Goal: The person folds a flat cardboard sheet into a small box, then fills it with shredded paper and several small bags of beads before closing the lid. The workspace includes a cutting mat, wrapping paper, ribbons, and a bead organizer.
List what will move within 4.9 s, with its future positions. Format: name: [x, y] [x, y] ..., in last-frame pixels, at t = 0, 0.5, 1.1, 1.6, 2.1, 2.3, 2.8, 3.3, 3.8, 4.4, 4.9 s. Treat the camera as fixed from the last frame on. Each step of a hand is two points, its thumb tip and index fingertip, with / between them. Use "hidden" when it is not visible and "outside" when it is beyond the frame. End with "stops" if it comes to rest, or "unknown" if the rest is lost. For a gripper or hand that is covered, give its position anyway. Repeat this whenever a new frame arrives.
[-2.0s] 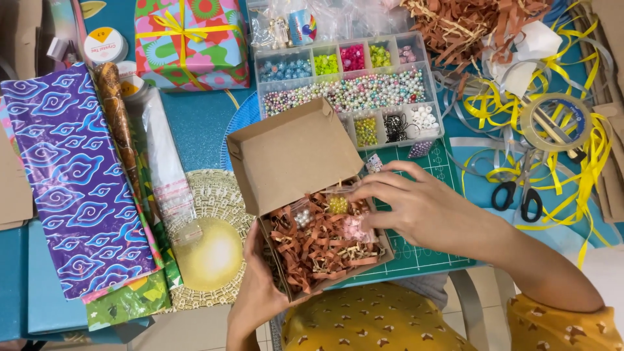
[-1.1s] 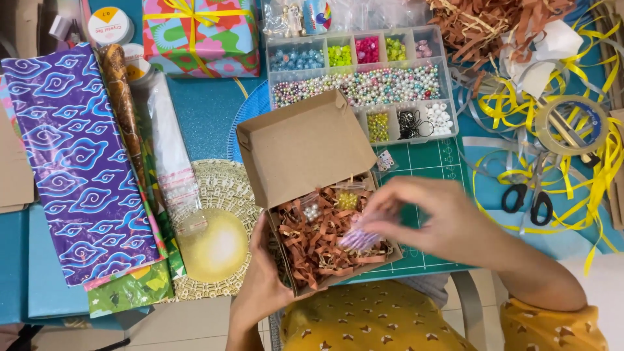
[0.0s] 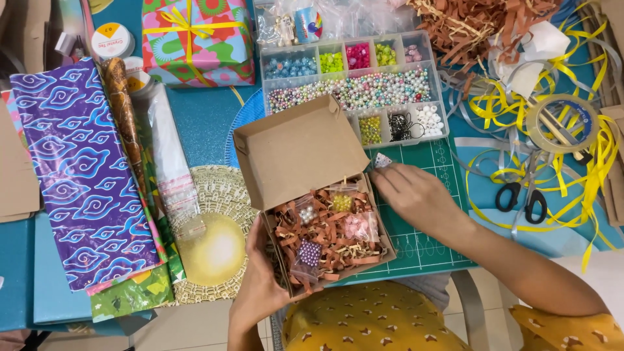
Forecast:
brown cardboard box: [315, 203] [315, 202] [320, 201] [321, 200] [347, 191] [352, 188] [354, 180] [369, 214] [362, 219] [370, 212] [369, 211]
small bag of white letter beads: [381, 162] [371, 185] [344, 244] [344, 244] [344, 244] [344, 244] [344, 244] hidden hidden hidden hidden
small clear bag of string: [424, 205] [424, 205] [426, 206] [427, 207] [336, 220] [345, 212] [349, 209] hidden hidden hidden hidden
left hand: [320, 294]/[254, 221] [322, 294]/[256, 221] [319, 298]/[257, 224] [318, 296]/[261, 222] [332, 281]/[287, 198] [331, 273]/[288, 194] [288, 185]/[272, 145] [289, 209]/[312, 179] [309, 279]/[293, 244] [318, 257]/[322, 246] [320, 254]/[323, 244]
right hand: [386, 179]/[376, 174] [350, 247]/[344, 241] [394, 248]/[384, 237] [423, 207]/[418, 197] [344, 225]/[349, 215] [355, 216]/[362, 196] [420, 156]/[433, 117] [421, 190]/[428, 162] [426, 266]/[435, 228] [415, 246]/[424, 233] [426, 248]/[422, 237]

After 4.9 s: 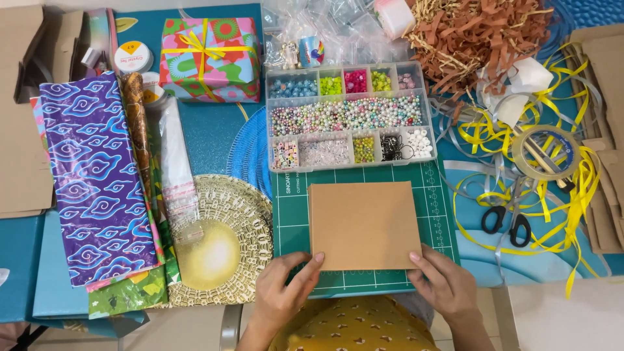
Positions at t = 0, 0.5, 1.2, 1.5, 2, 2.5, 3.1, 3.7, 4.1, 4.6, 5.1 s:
clear plastic bead organizer with hinged lid: [348, 108] [348, 108] [348, 108] [348, 108] [348, 108] [348, 108] [348, 108] [349, 119] [347, 117] [342, 105] [338, 96]
left hand: [315, 264]/[318, 254] [307, 260]/[303, 206] [323, 246]/[311, 201] [321, 229]/[311, 183] [317, 257]/[308, 208] [319, 265]/[299, 204] [306, 175]/[302, 169] [306, 175]/[307, 167] [302, 174]/[305, 167] [288, 158]/[299, 156] [290, 164]/[288, 148]
right hand: [418, 265]/[414, 253] [428, 243]/[421, 199] [413, 227]/[408, 202] [420, 221]/[414, 196] [419, 239]/[413, 205] [434, 229]/[430, 200] [371, 18]/[359, 17] [396, 15]/[403, 13] [397, 7]/[405, 3] outside outside

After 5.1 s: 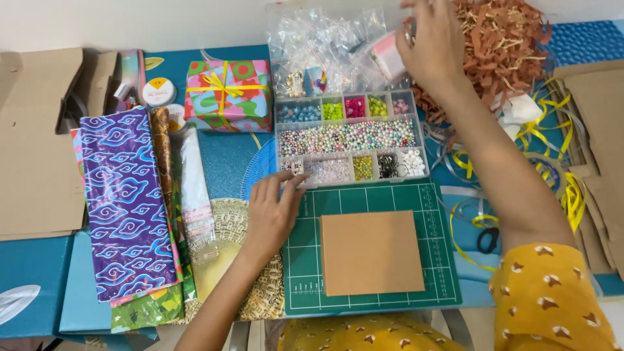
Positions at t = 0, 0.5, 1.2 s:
brown cardboard box: [371, 253] [367, 251] [491, 229]
left hand: [305, 192]/[303, 178] [352, 262]/[327, 215] [380, 288]/[375, 243]
right hand: [399, 36]/[409, 10] [397, 263]/[405, 221] [544, 259]/[565, 241]

